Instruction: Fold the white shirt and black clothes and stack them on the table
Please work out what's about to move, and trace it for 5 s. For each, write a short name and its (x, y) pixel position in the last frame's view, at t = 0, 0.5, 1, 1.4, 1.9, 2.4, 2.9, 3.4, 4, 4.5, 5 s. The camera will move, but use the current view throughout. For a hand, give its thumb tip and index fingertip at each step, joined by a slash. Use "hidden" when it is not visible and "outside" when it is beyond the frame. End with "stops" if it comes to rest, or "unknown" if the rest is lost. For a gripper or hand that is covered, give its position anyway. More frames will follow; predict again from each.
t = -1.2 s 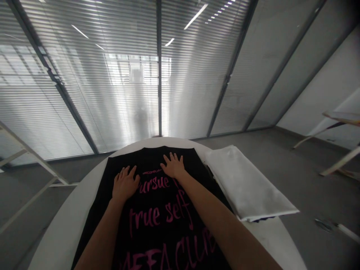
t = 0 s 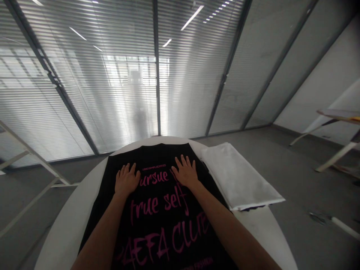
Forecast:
left hand: (138, 171)/(135, 163) (141, 183)/(139, 172) stops
right hand: (172, 166)/(175, 157) (180, 170)/(179, 162) (178, 174)/(181, 164) (178, 174)/(181, 164) (180, 172)/(181, 166) (180, 172)/(181, 165) (180, 172)/(181, 165) (180, 172)/(181, 165) (182, 160)/(182, 161) (188, 153)/(191, 151) (180, 145)/(179, 145)

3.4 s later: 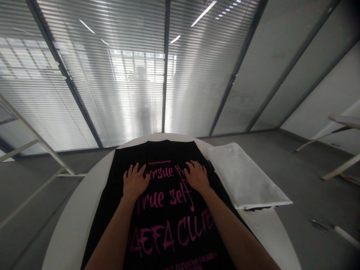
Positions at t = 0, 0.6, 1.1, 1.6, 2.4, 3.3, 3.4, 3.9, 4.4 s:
black T-shirt with pink lettering: (164, 211) (164, 211) (165, 207) (166, 207) (156, 213) (138, 210) (137, 209) stops
right hand: (186, 169)/(187, 163) (188, 157)/(188, 159) (194, 151)/(196, 150) (187, 143)/(185, 142) (158, 144)/(158, 140) unknown

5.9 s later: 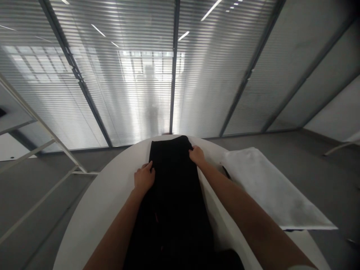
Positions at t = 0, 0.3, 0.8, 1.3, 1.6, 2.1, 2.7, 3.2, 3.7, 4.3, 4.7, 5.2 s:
black T-shirt with pink lettering: (172, 210) (177, 208) (179, 224) (179, 218) (181, 212) (184, 218) (184, 213) (183, 217) (185, 234) (187, 254) (189, 248) (184, 240)
left hand: (153, 168)/(152, 161) (155, 166)/(155, 158) (153, 196)/(160, 184) (159, 185)/(161, 181) (159, 184)/(161, 177) (157, 223)/(161, 211) (159, 233)/(161, 216) (151, 248)/(152, 225) outside/(147, 252) (140, 269)/(145, 241) (183, 268)/(191, 258) (157, 256)/(153, 235)
right hand: (190, 150)/(191, 149) (193, 151)/(196, 146) (198, 186)/(197, 181) (200, 184)/(199, 174) (203, 181)/(201, 175) (218, 233)/(209, 208) (202, 238)/(198, 209) (187, 267)/(190, 235) outside/(191, 247) outside outside outside/(214, 247)

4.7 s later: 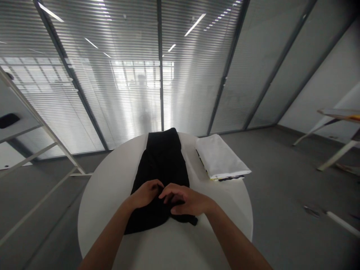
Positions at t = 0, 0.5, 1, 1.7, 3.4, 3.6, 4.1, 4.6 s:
black T-shirt with pink lettering: (161, 177) (162, 184) (161, 185) (163, 184) (161, 189) (162, 189) (162, 189) (159, 196)
left hand: (159, 190)/(165, 189) (146, 190)/(144, 184) (138, 190)/(140, 184) (145, 188)/(145, 181) (126, 202)/(130, 199) (142, 218)/(141, 203) (135, 222)/(141, 211) (121, 242)/(127, 244)
right hand: (174, 215)/(161, 199) (181, 197)/(182, 189) (192, 241)/(179, 221) (202, 215)/(200, 213) (197, 231)/(184, 216) (200, 227)/(192, 216) (201, 239)/(187, 228) (195, 248)/(179, 237)

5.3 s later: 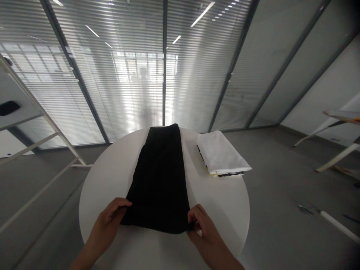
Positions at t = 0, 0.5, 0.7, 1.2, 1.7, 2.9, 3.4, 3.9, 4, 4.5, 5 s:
black T-shirt with pink lettering: (161, 181) (159, 185) (159, 186) (160, 186) (163, 195) (163, 183) (163, 172) (164, 168) (164, 166) (163, 159) (163, 157)
left hand: (127, 206)/(131, 206) (120, 229)/(124, 235) (123, 201)/(126, 206) (143, 175)/(139, 168) (141, 199)/(139, 190) (143, 150)/(142, 152) (151, 138)/(149, 140) unknown
right hand: (195, 230)/(190, 225) (199, 242)/(190, 235) (196, 231)/(192, 232) (180, 186)/(181, 173) (192, 213)/(189, 208) (181, 151)/(183, 154) (177, 138)/(178, 139) (175, 136)/(175, 135) (177, 134)/(176, 133) (179, 125)/(179, 127) (181, 126)/(182, 126)

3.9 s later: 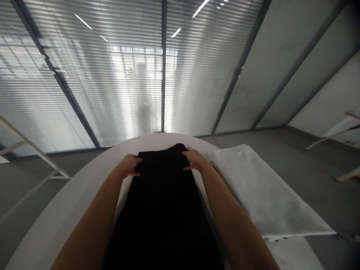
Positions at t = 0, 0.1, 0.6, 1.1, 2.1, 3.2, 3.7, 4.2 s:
black T-shirt with pink lettering: (163, 211) (163, 211) (162, 206) (162, 204) (161, 217) (160, 223) (161, 222) (163, 222)
right hand: (180, 152)/(180, 150) (182, 149)/(181, 147) (187, 139)/(187, 140) (191, 142)/(192, 140) (196, 165)/(191, 170) (177, 156)/(180, 152) (182, 170)/(184, 167) unknown

